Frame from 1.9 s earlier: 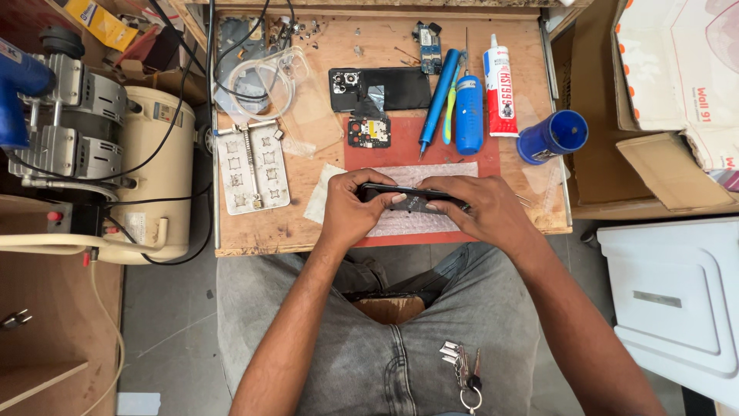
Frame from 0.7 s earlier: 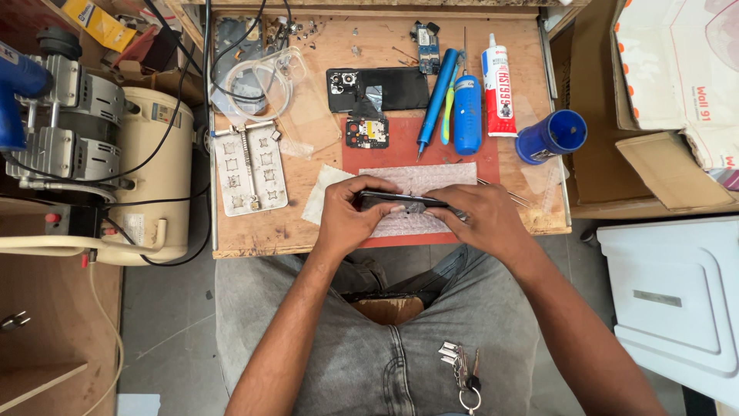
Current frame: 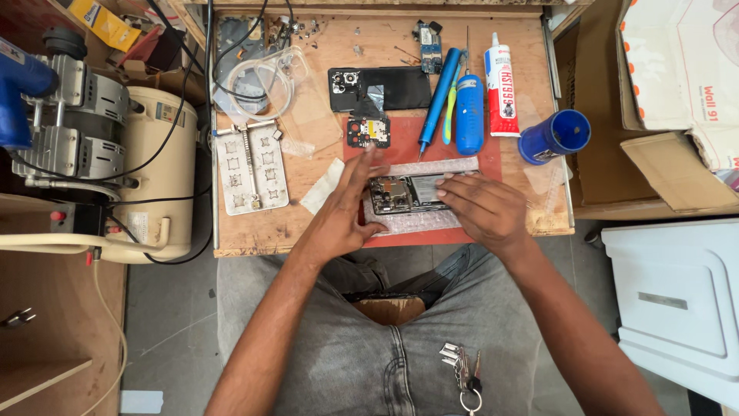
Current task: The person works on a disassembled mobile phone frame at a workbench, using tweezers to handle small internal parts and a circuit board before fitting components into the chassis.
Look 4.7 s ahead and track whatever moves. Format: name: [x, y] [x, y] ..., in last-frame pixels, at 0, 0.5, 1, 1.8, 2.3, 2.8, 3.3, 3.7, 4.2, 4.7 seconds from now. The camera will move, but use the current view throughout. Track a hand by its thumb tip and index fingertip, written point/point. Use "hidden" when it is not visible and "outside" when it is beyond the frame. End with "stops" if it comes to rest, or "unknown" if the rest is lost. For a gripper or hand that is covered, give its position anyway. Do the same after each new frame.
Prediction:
open phone chassis with battery: [420, 193] [416, 199] [417, 206] [420, 212] stops
black circuit board cover with foil flap: [368, 129] [368, 129] [368, 129] [368, 129] [368, 129] [366, 126] [369, 128] [375, 132] [387, 123] [390, 128]
bubble wrap sheet: [420, 196] [419, 197] [420, 203] [418, 209] [423, 213] stops
left hand: [387, 235]/[373, 142] [385, 248]/[378, 156] [377, 241]/[379, 164] [382, 243]/[374, 177] [359, 197]/[347, 168] [365, 152]/[344, 118] [362, 155]/[351, 117] [362, 151]/[362, 114] [369, 143]/[364, 111] [368, 138]/[374, 136]
right hand: [449, 198]/[441, 191] [434, 231]/[430, 202] [434, 239]/[436, 181] [436, 228]/[438, 170] [399, 128]/[389, 116] [390, 117]/[390, 104] [382, 120]/[388, 107] [386, 131]/[387, 113] [401, 127]/[404, 115] [409, 136]/[409, 126]

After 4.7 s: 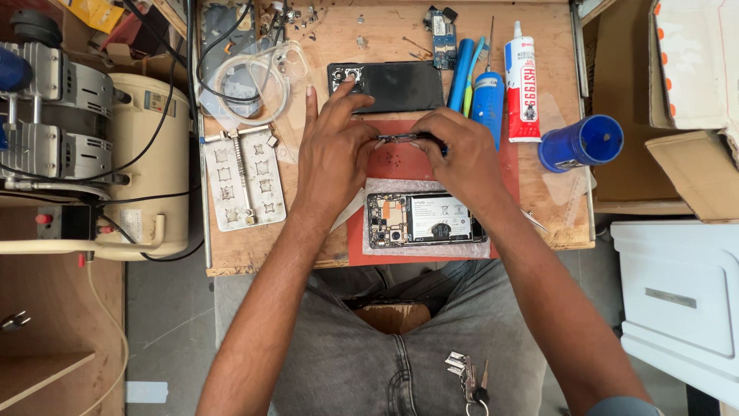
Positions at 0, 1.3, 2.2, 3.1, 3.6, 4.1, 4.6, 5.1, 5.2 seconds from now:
black circuit board cover with foil flap: [398, 139] [408, 207] [380, 220] [380, 219] [380, 218] [377, 219] [378, 222] [381, 229] [382, 231]
left hand: [371, 143]/[379, 141] [371, 254]/[349, 215] [376, 256]/[361, 224] [373, 252]/[363, 224] [371, 250]/[363, 223] [372, 250]/[368, 230] [367, 252]/[368, 236] [373, 253]/[370, 235] [373, 256]/[368, 236]
right hand: [417, 143]/[418, 132] [424, 204]/[424, 181] [390, 214]/[392, 190] [388, 216]/[394, 192] [389, 211]/[400, 194] [379, 199]/[400, 196] [372, 210]/[398, 197] [373, 215]/[402, 201] [373, 215]/[404, 202]

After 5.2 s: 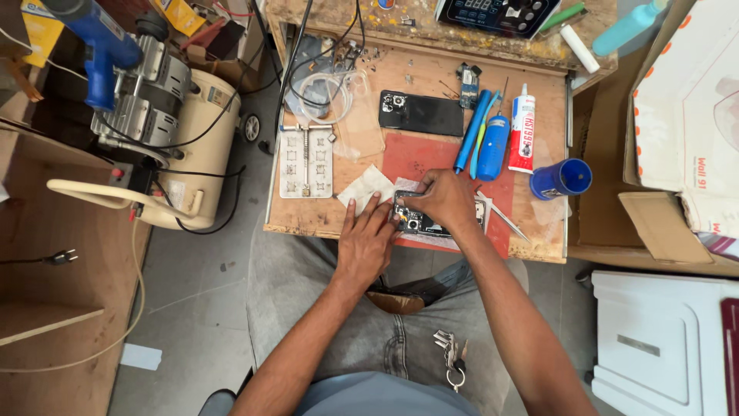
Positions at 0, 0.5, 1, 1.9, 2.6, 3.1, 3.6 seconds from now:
left hand: [396, 233]/[395, 216] [388, 234]/[394, 219] [386, 234]/[393, 222] [387, 233]/[391, 220] [385, 235]/[393, 218] [382, 236]/[393, 219] [392, 245]/[410, 207]
right hand: [401, 203]/[425, 196] [400, 202]/[419, 195] [408, 196]/[417, 194] [435, 211]/[437, 202] [419, 241]/[415, 230] [418, 244]/[412, 230] [429, 236]/[423, 220]

